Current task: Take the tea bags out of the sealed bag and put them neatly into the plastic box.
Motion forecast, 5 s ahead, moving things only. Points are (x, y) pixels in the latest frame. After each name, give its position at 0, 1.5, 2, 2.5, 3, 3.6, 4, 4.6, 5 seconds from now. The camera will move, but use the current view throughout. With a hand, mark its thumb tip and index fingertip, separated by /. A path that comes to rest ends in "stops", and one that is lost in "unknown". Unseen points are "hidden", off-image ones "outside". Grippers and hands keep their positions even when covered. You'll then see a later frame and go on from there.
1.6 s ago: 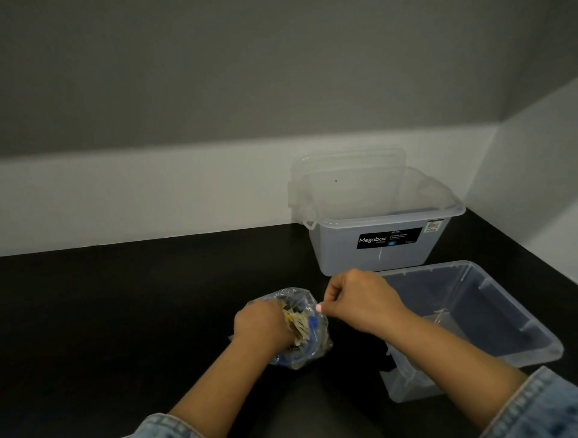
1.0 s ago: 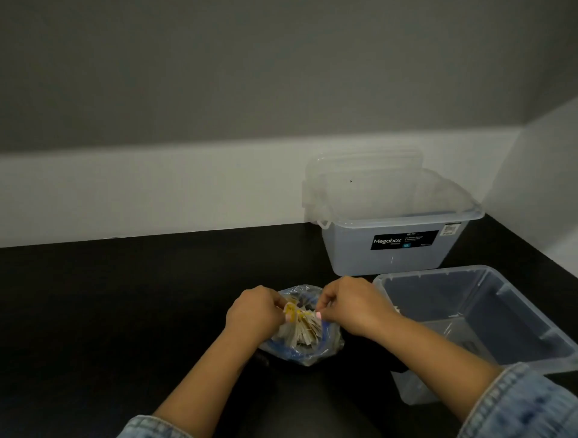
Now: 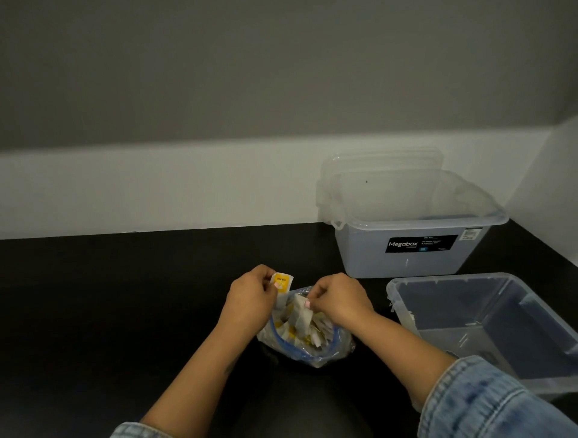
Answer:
white tea bag with yellow tag: (281, 289) (402, 263) (414, 267) (417, 272) (417, 272) (420, 273) (445, 281) (418, 343) (418, 341)
white tea bag with yellow tag: (303, 316) (428, 269) (431, 337) (413, 338) (412, 334) (423, 334) (423, 334) hidden hidden
left hand: (275, 281)/(278, 272) (403, 280)/(400, 254) (415, 285)/(408, 260) (417, 289)/(412, 262) (418, 290)/(408, 264) (419, 291)/(411, 261) (445, 301)/(434, 260) (417, 303)/(418, 269) (415, 304)/(422, 274)
right hand: (304, 301)/(306, 303) (417, 270)/(429, 268) (426, 339)/(423, 329) (415, 333)/(412, 326) (428, 367)/(404, 357) (429, 343)/(413, 326) (431, 284)/(433, 279) (414, 350)/(415, 341) (414, 340)/(413, 325)

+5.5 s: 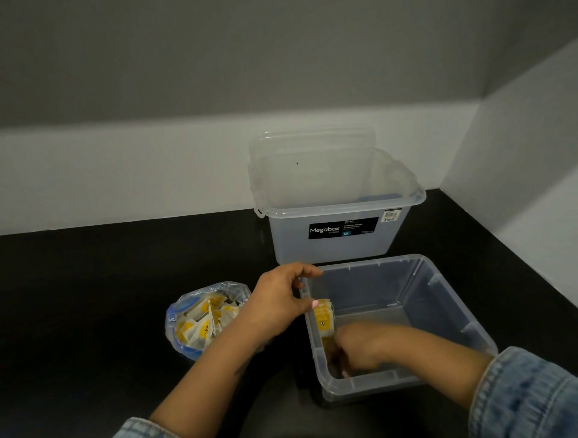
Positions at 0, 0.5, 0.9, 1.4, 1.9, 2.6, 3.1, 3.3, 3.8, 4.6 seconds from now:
white tea bag with yellow tag: hidden hidden hidden hidden hidden hidden (188, 287) (204, 280) (292, 261) (342, 313)
white tea bag with yellow tag: hidden hidden hidden hidden hidden (192, 305) (181, 306) (194, 302) (275, 284) (312, 287)
left hand: (318, 299)/(323, 267) (319, 300)/(323, 269) (303, 294)/(310, 270) (209, 286)/(220, 269) (199, 307)/(205, 291) (206, 303)/(209, 291) (194, 303)/(198, 286) (206, 298)/(209, 278) (283, 279)/(282, 262) (316, 287)/(315, 270)
right hand: (342, 367)/(329, 357) (335, 355)/(322, 346) (344, 352)/(331, 354) (295, 287)/(288, 284) (222, 331)/(231, 307) (203, 294)/(198, 288) (201, 277)/(197, 284) (219, 269)/(214, 275) (298, 252)/(300, 256) (349, 310)/(348, 313)

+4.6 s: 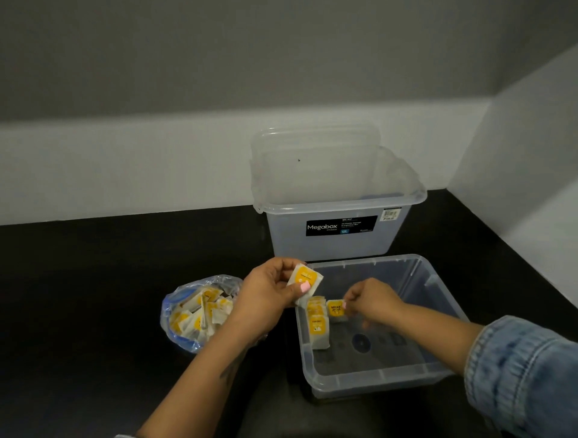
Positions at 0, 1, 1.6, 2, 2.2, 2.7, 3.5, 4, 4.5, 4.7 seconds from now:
white tea bag with yellow tag: (303, 283) (306, 284) (325, 267) (351, 301) (345, 313) (337, 311) stops
left hand: (309, 283)/(308, 266) (310, 280)/(309, 265) (330, 266)/(328, 256) (327, 277)/(333, 252) (318, 281)/(328, 263) (317, 283)/(323, 263) (278, 275)/(288, 260) (195, 276)/(207, 259) (171, 296)/(178, 284) (171, 296)/(174, 283)
right hand: (344, 308)/(343, 311) (345, 315)/(343, 315) (334, 272)/(336, 264) (354, 290)/(354, 291) (348, 298)/(344, 299) (343, 295)/(343, 295) (330, 271)/(349, 280) (231, 278)/(230, 278) (200, 300)/(212, 298) (200, 290)/(206, 293)

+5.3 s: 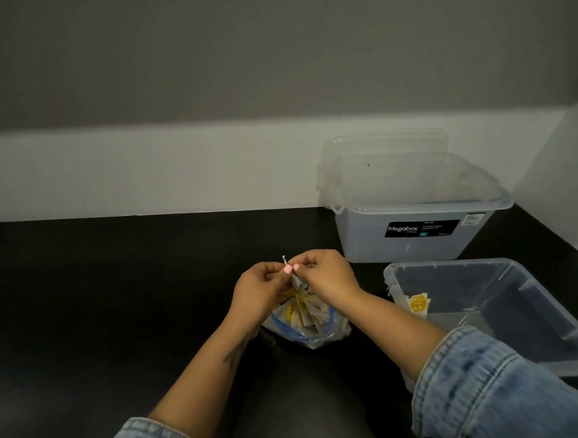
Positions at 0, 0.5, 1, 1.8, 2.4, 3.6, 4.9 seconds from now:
white tea bag with yellow tag: (294, 275) (277, 280) (269, 279) (324, 258) (385, 257) (415, 264) (458, 317)
white tea bag with yellow tag: hidden hidden hidden (382, 264) (457, 296) (430, 320) (427, 317)
left hand: (291, 268)/(290, 266) (275, 278)/(277, 268) (266, 276)/(268, 267) (317, 255)/(320, 245) (375, 253)/(379, 245) (402, 260)/(407, 253) (430, 281)/(429, 258)
right hand: (293, 263)/(285, 263) (289, 272)/(293, 258) (296, 296)/(303, 290) (360, 240)/(374, 246) (458, 288)/(456, 290) (447, 338)/(424, 337) (445, 305)/(445, 303)

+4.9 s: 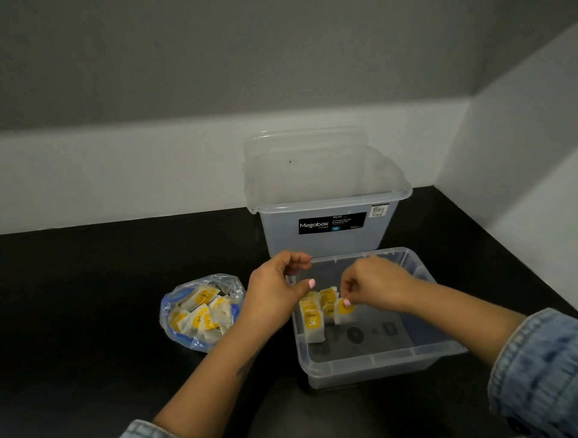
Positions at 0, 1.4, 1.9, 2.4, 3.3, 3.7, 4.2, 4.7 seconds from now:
white tea bag with yellow tag: (344, 311) (331, 312) (329, 313) (327, 319) (330, 323) (330, 323) (330, 323) hidden
white tea bag with yellow tag: hidden hidden hidden hidden (212, 295) (261, 279) (349, 316) (336, 324)
left hand: (315, 279)/(312, 256) (298, 276)/(300, 260) (281, 278)/(286, 264) (215, 284)/(222, 270) (215, 280)/(219, 277) (263, 267)/(265, 257) (307, 279)/(313, 258) (298, 282)/(302, 263)
right hand: (339, 299)/(340, 297) (346, 328)/(334, 322) (354, 331)/(341, 333) (337, 320)/(331, 331) (284, 288)/(287, 288) (267, 280)/(269, 264) (350, 320)/(355, 315) (346, 323)/(345, 316)

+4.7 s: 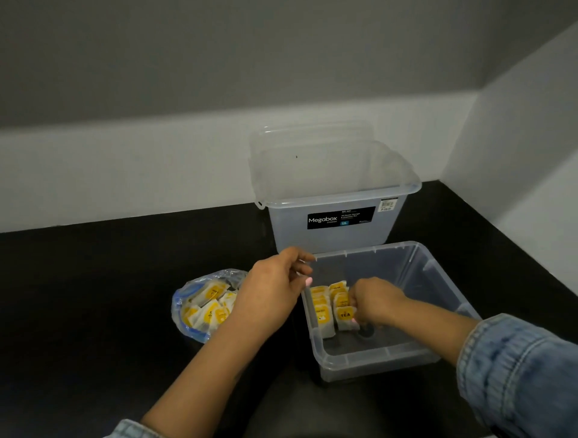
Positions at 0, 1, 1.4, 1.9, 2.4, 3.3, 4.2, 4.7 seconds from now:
white tea bag with yellow tag: hidden hidden hidden hidden hidden (201, 296) (171, 281) (170, 281)
left hand: (310, 276)/(315, 257) (309, 280)/(312, 258) (305, 281)/(309, 259) (237, 271)/(251, 253) (200, 285)/(212, 267) (205, 304)/(206, 262) (174, 286)/(177, 272) (171, 285)/(173, 270)
right hand: (356, 317)/(355, 310) (355, 315)/(362, 313) (350, 321)/(356, 318) (342, 294)/(352, 289) (237, 290)/(235, 286) (195, 288)/(193, 288) (211, 305)/(201, 296) (209, 289)/(198, 290)

